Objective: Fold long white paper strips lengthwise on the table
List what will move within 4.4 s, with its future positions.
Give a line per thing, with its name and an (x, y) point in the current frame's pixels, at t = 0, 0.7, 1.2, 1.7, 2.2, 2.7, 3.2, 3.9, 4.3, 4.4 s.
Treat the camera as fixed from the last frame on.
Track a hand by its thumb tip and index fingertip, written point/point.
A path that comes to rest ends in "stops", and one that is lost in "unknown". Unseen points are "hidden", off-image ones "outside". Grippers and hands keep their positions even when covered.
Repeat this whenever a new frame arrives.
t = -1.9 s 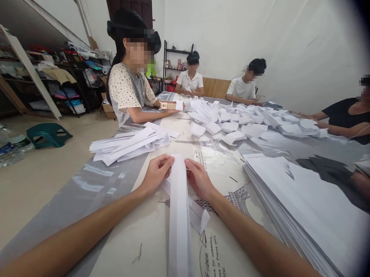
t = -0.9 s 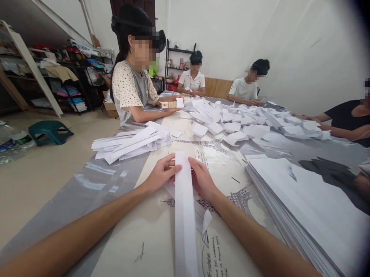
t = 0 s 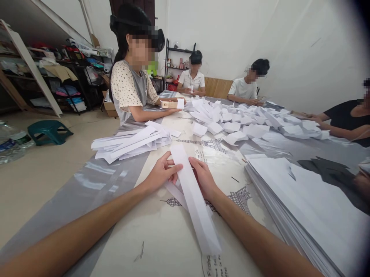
long white paper strip: (192, 192) (189, 189) (189, 178) (191, 168) (192, 157) (192, 157) (190, 160) (185, 167) (182, 176) (182, 176)
left hand: (186, 167)/(184, 156) (184, 167)/(179, 178) (188, 174)/(180, 183) (191, 182)/(185, 187) (190, 179)/(189, 180) (192, 184)/(193, 180) (192, 183)/(191, 184) (188, 170)/(183, 175) (174, 154)/(166, 169) (173, 153)/(164, 168)
right hand: (190, 156)/(186, 167) (187, 160)/(187, 169) (189, 159)/(192, 170) (193, 156)/(196, 166) (193, 156)/(198, 168) (193, 157)/(197, 168) (194, 156)/(199, 169) (184, 161)/(185, 170) (179, 171)/(184, 180) (179, 172)/(186, 180)

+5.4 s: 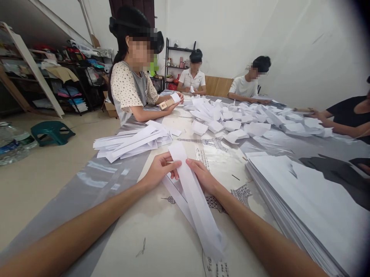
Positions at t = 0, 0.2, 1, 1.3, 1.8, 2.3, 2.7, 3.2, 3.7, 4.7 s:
long white paper strip: (194, 195) (194, 195) (194, 196) (194, 195) (194, 188) (196, 183) (195, 186) (197, 180) (194, 182) (191, 183)
left hand: (184, 162)/(182, 164) (185, 163)/(183, 162) (181, 159)/(178, 164) (180, 157)/(180, 163) (176, 153)/(176, 160) (174, 152)/(174, 158) (173, 151)/(174, 156) (184, 162)/(181, 152) (188, 171)/(183, 154) (175, 152)/(173, 155)
right hand: (188, 158)/(180, 177) (186, 159)/(179, 177) (176, 169)/(176, 176) (182, 161)/(178, 175) (183, 163)/(175, 170) (182, 164)/(177, 173) (180, 168)/(177, 174) (185, 161)/(180, 169) (183, 161)/(178, 170) (177, 167)/(177, 176)

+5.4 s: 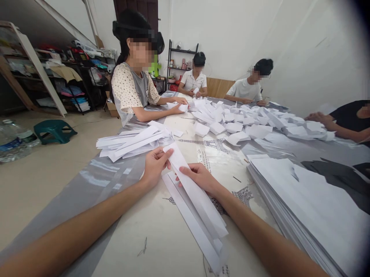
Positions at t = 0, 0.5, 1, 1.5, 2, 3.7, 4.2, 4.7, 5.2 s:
long white paper strip: (194, 187) (195, 186) (195, 187) (191, 187) (192, 179) (192, 181) (193, 182) (191, 167) (198, 195)
left hand: (174, 150)/(167, 159) (174, 150)/(172, 146) (173, 149)/(171, 148) (173, 150)/(172, 147) (167, 146)/(165, 144) (177, 151)/(171, 143) (178, 152)/(172, 143) (180, 154)/(175, 145) (180, 155)/(178, 149)
right hand: (180, 167)/(179, 178) (180, 167)/(180, 179) (179, 168)/(184, 179) (179, 168)/(187, 179) (183, 165)/(178, 176) unknown

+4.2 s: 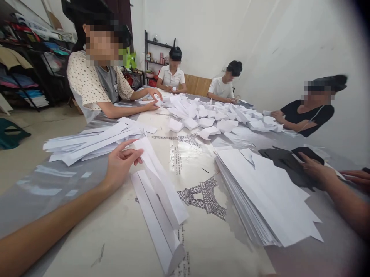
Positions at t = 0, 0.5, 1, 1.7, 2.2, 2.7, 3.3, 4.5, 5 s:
long white paper strip: (162, 179) (159, 165) (164, 192) (166, 191) (167, 191) (171, 190) (174, 189) (174, 191) (171, 188)
left hand: (144, 150)/(140, 142) (145, 152)/(143, 144) (146, 154)/(146, 147) (144, 153)/(145, 151) (143, 153)/(145, 151) (147, 156)/(147, 156) (147, 156)/(147, 163) (149, 157)/(145, 168) (149, 158)/(147, 167)

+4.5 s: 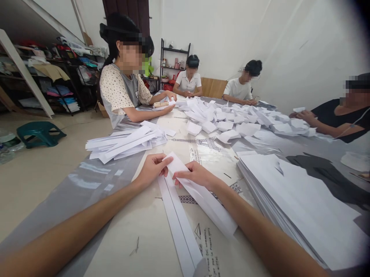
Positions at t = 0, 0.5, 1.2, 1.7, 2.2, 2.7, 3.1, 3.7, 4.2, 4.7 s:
long white paper strip: (198, 192) (196, 190) (193, 185) (194, 187) (191, 183) (189, 181) (189, 181) (186, 179) (185, 178) (182, 175)
left hand: (174, 158)/(169, 169) (174, 159)/(171, 167) (172, 158)/(166, 165) (175, 165)/(169, 173) (171, 162)/(165, 169) (173, 161)/(167, 168) (175, 164)/(170, 172) stops

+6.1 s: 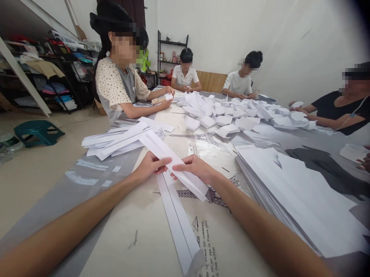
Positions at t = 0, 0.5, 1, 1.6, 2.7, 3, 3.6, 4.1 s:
long white paper strip: (174, 165) (174, 165) (174, 163) (173, 162) (172, 160) (171, 158) (170, 158) (168, 156)

